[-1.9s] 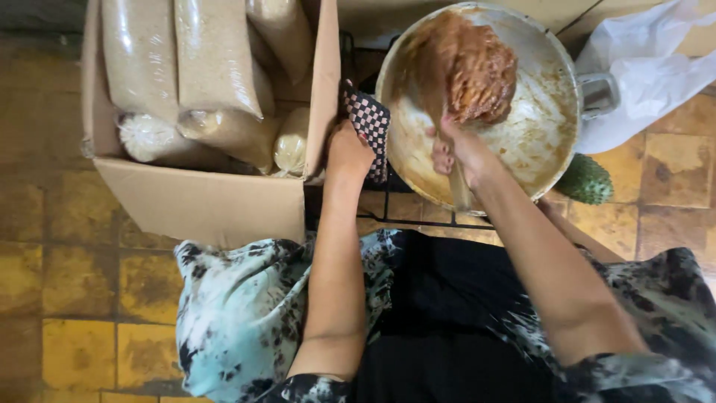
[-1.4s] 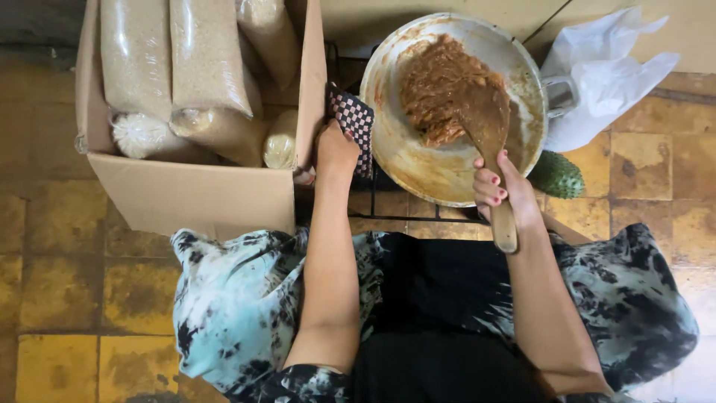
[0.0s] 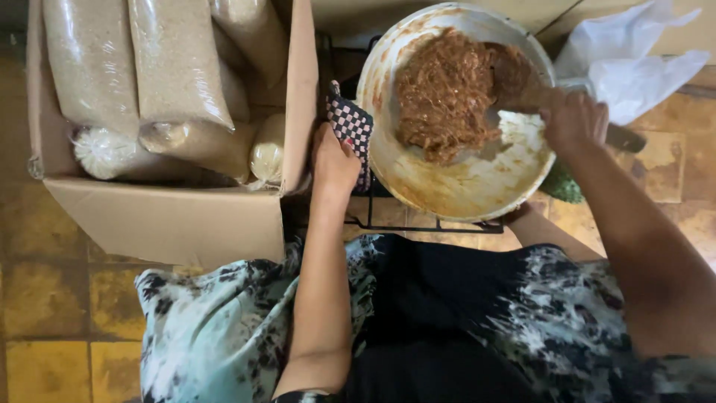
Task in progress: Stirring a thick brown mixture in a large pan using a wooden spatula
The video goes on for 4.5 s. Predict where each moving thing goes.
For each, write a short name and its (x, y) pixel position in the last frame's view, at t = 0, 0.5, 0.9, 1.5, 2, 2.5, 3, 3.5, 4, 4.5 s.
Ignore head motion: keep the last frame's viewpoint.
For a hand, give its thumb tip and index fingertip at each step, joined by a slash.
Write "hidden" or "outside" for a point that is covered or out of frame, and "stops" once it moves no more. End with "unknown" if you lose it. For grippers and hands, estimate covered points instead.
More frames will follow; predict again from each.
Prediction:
wooden spatula: (554, 104) (528, 69) (510, 156) (598, 117) (489, 179) (468, 128) (519, 188) (629, 118) (530, 160) (433, 132)
left hand: (343, 144)/(337, 135) (340, 140)/(323, 121) (340, 139)/(321, 117) (343, 141)/(339, 135) (347, 135)/(339, 122) (341, 134)/(337, 127) (340, 133)/(323, 116) (344, 133)/(338, 120) (345, 138)/(342, 131) (342, 133)/(339, 125)
right hand: (543, 113)/(555, 101) (513, 101)/(499, 79) (494, 160)/(492, 161) (587, 129)/(611, 111) (479, 180)/(495, 177) (482, 120)/(461, 131) (537, 185)/(501, 202) (616, 126)/(650, 117) (524, 161)/(539, 163) (437, 114)/(422, 137)

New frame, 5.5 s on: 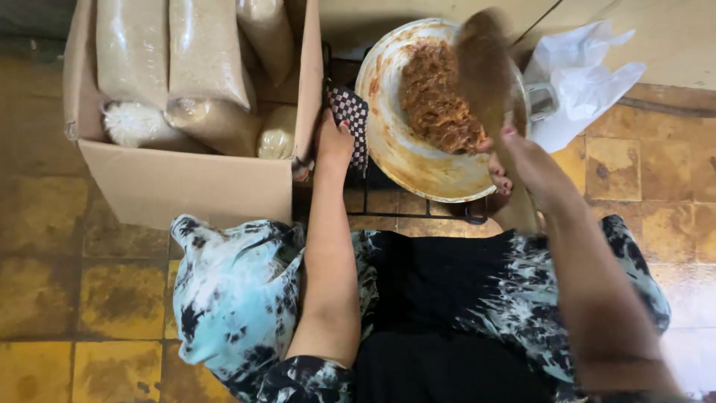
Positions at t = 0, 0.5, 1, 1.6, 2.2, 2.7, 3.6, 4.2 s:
wooden spatula: (501, 123) (427, 164) (440, 91) (564, 127) (525, 85) (500, 96) (485, 90) (554, 107)
left hand: (342, 121)/(329, 109) (347, 123)/(337, 111) (345, 131)/(343, 125) (344, 126)/(331, 111) (343, 136)/(332, 118) (338, 132)/(325, 116) (334, 134)/(336, 122) (339, 142)/(334, 119)
right hand: (513, 126)/(488, 150) (426, 167)/(429, 173) (439, 79)/(433, 81) (554, 134)/(573, 139) (519, 92)/(524, 74) (503, 104)/(505, 97) (484, 98)/(482, 97) (552, 121)/(554, 101)

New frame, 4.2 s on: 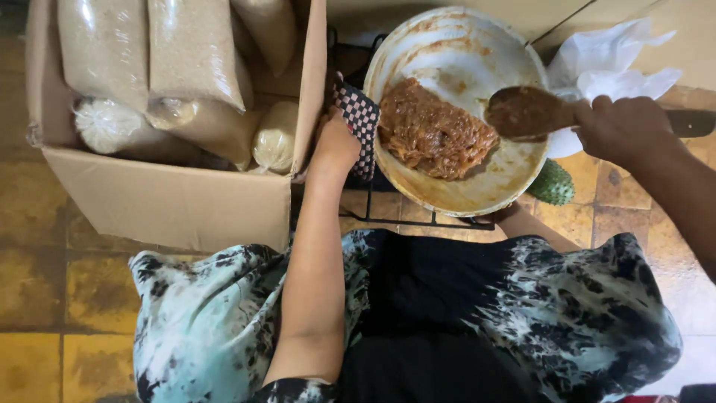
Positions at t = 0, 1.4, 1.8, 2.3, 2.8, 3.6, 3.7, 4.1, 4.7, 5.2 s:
wooden spatula: (582, 115) (494, 180) (516, 178) (483, 161) (598, 133) (436, 116) (451, 114) (503, 166) (504, 175) (437, 171)
checkered pot holder: (358, 121) (350, 130) (354, 153) (362, 154) (367, 156) (364, 156) (363, 155) (366, 154) stops
left hand: (342, 139)/(338, 112) (338, 126)/(334, 128) (341, 154)/(336, 156) (355, 162)/(342, 146) (354, 160)/(348, 153) (359, 160)/(348, 154) (358, 161)/(346, 152) (356, 159)/(343, 145) (360, 157)/(351, 145) (361, 160)/(356, 153)
right hand: (578, 131)/(582, 109) (501, 163)/(488, 172) (526, 168)/(498, 189) (475, 174)/(487, 171) (600, 149)/(605, 156) (440, 105)/(426, 125) (460, 103)/(442, 120) (510, 156)/(485, 172) (509, 179)/(519, 215) (435, 169)/(443, 184)

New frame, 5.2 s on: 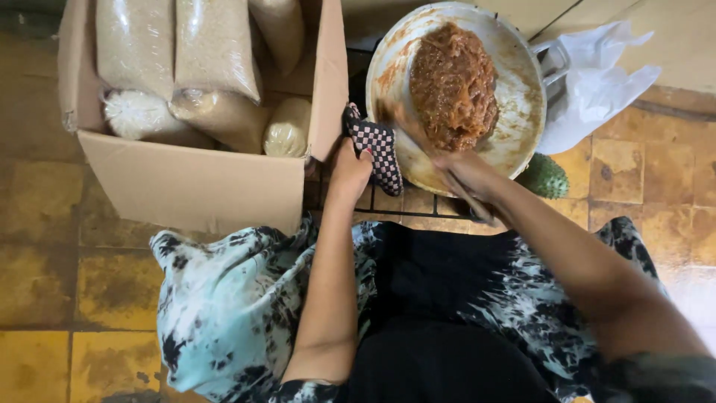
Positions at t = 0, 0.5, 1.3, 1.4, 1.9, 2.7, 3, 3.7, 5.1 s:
wooden spatula: (439, 160) (462, 111) (542, 132) (539, 108) (505, 87) (510, 100) (511, 108) (560, 133) (495, 178)
checkered pot holder: (376, 147) (370, 150) (367, 148) (366, 147) (365, 147) (366, 148) (366, 147) (368, 148) (341, 165)
left hand: (367, 151)/(362, 146) (361, 151)/(357, 145) (363, 153)/(352, 148) (362, 154)/(351, 149) (359, 152)/(352, 145) (360, 154)/(353, 146) (358, 152)/(351, 141) (358, 155)/(356, 143) (339, 175)/(318, 156)
right hand: (437, 158)/(445, 173) (456, 102)/(447, 125) (531, 139)/(546, 135) (532, 112)/(542, 106) (499, 100)/(491, 94) (499, 103)/(502, 98) (504, 112)/(504, 113) (561, 142)/(566, 133) (497, 174)/(474, 194)

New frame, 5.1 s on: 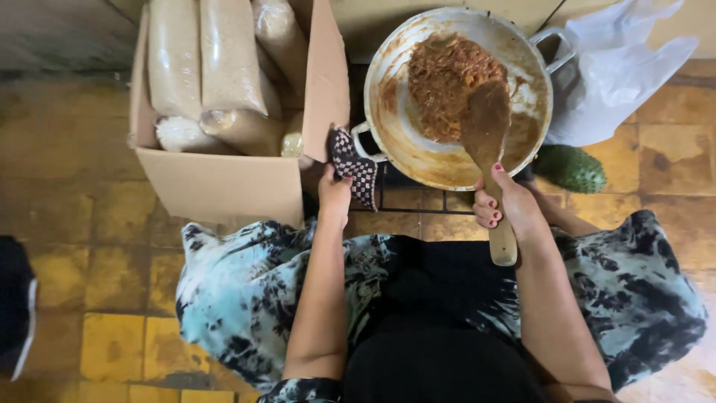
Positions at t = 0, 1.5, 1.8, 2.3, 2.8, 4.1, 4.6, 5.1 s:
wooden spatula: (492, 168) (483, 166) (482, 164) (546, 126) (589, 120) (503, 172) (454, 115) (499, 137)
checkered pot holder: (355, 168) (373, 149) (374, 150) (376, 147) (371, 147) stops
large metal pan: (458, 98) (458, 98) (458, 98) (453, 99) (447, 100) (442, 95) (438, 95) (442, 99)
left hand: (352, 177)/(334, 161) (376, 140)/(368, 143) (377, 153)/(370, 145) (375, 144)/(364, 155) (368, 150)/(357, 145) (367, 150)/(364, 160) stops
right hand: (494, 164)/(471, 185) (480, 170)/(474, 186) (481, 169)/(477, 185) (537, 137)/(564, 147) (578, 133)/(608, 128) (483, 176)/(505, 174) (462, 104)/(448, 119) (510, 121)/(508, 174)

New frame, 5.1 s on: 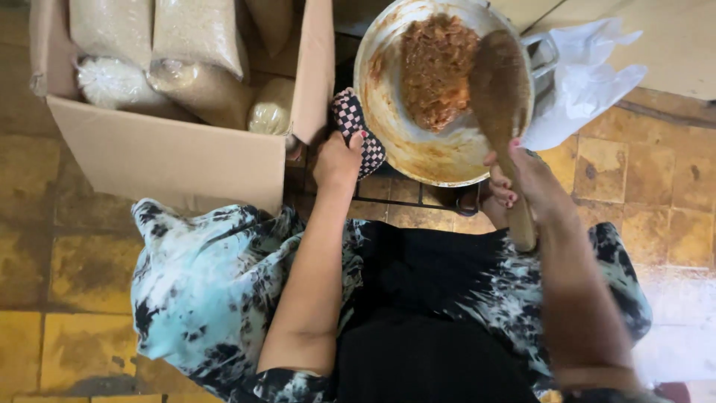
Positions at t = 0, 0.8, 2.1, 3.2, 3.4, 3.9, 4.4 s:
wooden spatula: (506, 140) (417, 120) (530, 71) (494, 85) (505, 79) (474, 127) (573, 103)
left hand: (359, 135)/(347, 145) (358, 137)/(350, 146) (356, 140)/(344, 150) (354, 143)/(344, 150) (354, 140)/(344, 150) (355, 144)/(347, 149) (352, 145)/(344, 162)
right hand: (520, 124)/(510, 179) (414, 121)/(413, 134) (507, 72)/(523, 73) (486, 91)/(501, 94) (502, 80)/(504, 76) (472, 128)/(470, 127) (567, 116)/(582, 108)

